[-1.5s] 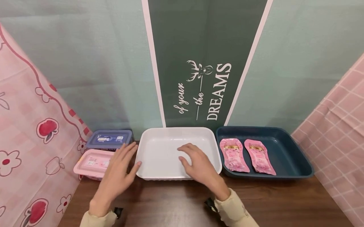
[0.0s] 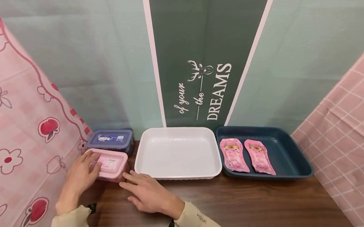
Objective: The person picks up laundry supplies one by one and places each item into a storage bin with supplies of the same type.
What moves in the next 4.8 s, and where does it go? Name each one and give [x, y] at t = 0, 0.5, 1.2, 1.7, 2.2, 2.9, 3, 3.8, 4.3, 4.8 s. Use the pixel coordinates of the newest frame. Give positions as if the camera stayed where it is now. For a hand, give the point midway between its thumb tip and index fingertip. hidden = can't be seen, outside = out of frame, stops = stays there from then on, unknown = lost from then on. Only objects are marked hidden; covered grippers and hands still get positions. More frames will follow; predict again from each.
pink lidded laundry pod box: [104, 164] [104, 164] [105, 168] [105, 173] [105, 175] [106, 182] [108, 184] [121, 190] [131, 191] [143, 194]
left hand: [99, 161] [99, 161] [100, 164] [98, 167] [91, 169] [88, 175] [89, 176] [103, 186] [122, 182] [139, 180]
right hand: [126, 193] [124, 196] [122, 195] [122, 195] [123, 197] [125, 200] [126, 200] [144, 177] [154, 179] [165, 181]

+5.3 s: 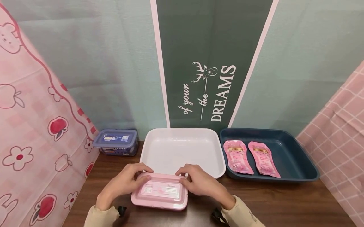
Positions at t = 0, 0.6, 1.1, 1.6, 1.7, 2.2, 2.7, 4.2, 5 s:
pink lidded laundry pod box: [160, 191] [179, 193] [185, 194] [190, 195] [191, 195] [192, 194] [191, 194] [192, 194] [190, 186]
left hand: [153, 178] [169, 187] [174, 194] [179, 198] [180, 198] [179, 194] [173, 190] [170, 194] [166, 185]
right hand: [181, 181] [197, 182] [204, 182] [208, 182] [209, 183] [211, 185] [212, 189] [212, 189] [214, 174]

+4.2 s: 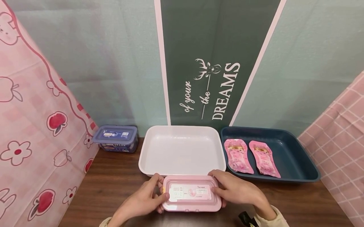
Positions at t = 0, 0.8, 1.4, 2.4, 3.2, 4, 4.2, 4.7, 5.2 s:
pink lidded laundry pod box: [192, 194] [190, 185] [188, 169] [187, 148] [185, 136] stops
left hand: [170, 193] [167, 184] [165, 166] [162, 144] [163, 137] [165, 136] stops
right hand: [212, 188] [215, 174] [219, 162] [216, 144] [212, 135] [209, 135] [209, 135] [208, 137] [206, 138]

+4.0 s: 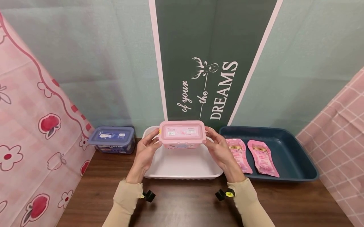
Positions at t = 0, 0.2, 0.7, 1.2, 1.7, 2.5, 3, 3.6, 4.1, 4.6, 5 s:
left hand: [162, 137] [163, 137] [164, 139] [165, 139] [165, 140] [164, 140] [164, 138] [164, 138] [152, 134] [134, 139] [129, 143]
right hand: [207, 135] [207, 136] [206, 137] [204, 138] [204, 138] [204, 139] [203, 139] [204, 137] [205, 136] [196, 140] [182, 156]

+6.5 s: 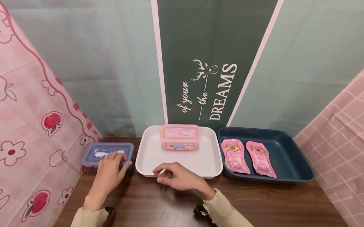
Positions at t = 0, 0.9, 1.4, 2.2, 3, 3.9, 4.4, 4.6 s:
blue lidded laundry pod box: [109, 156] [108, 180] [110, 183] [113, 183] [127, 190] [158, 195] [170, 196] [172, 197]
left hand: [130, 164] [134, 191] [126, 190] [94, 178] [112, 185] [138, 189] [147, 192] [150, 193]
right hand: [158, 180] [140, 180] [140, 180] [141, 181] [154, 185] [183, 189] [197, 190] [200, 191]

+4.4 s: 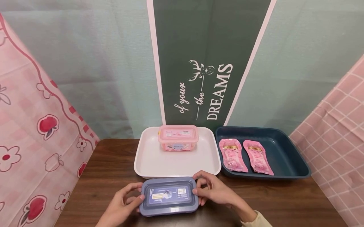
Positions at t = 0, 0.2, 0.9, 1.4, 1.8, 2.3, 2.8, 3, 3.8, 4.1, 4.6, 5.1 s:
blue lidded laundry pod box: [169, 197] [172, 197] [176, 196] [175, 190] [174, 184] [172, 175] [171, 164] [172, 161] [174, 152] stops
left hand: [146, 193] [149, 195] [152, 190] [151, 184] [148, 177] [145, 169] [144, 159] [147, 155] [150, 147] [150, 146] [152, 148] [153, 149]
right hand: [196, 190] [199, 191] [205, 191] [205, 184] [205, 176] [205, 167] [202, 157] [202, 155] [203, 146] stops

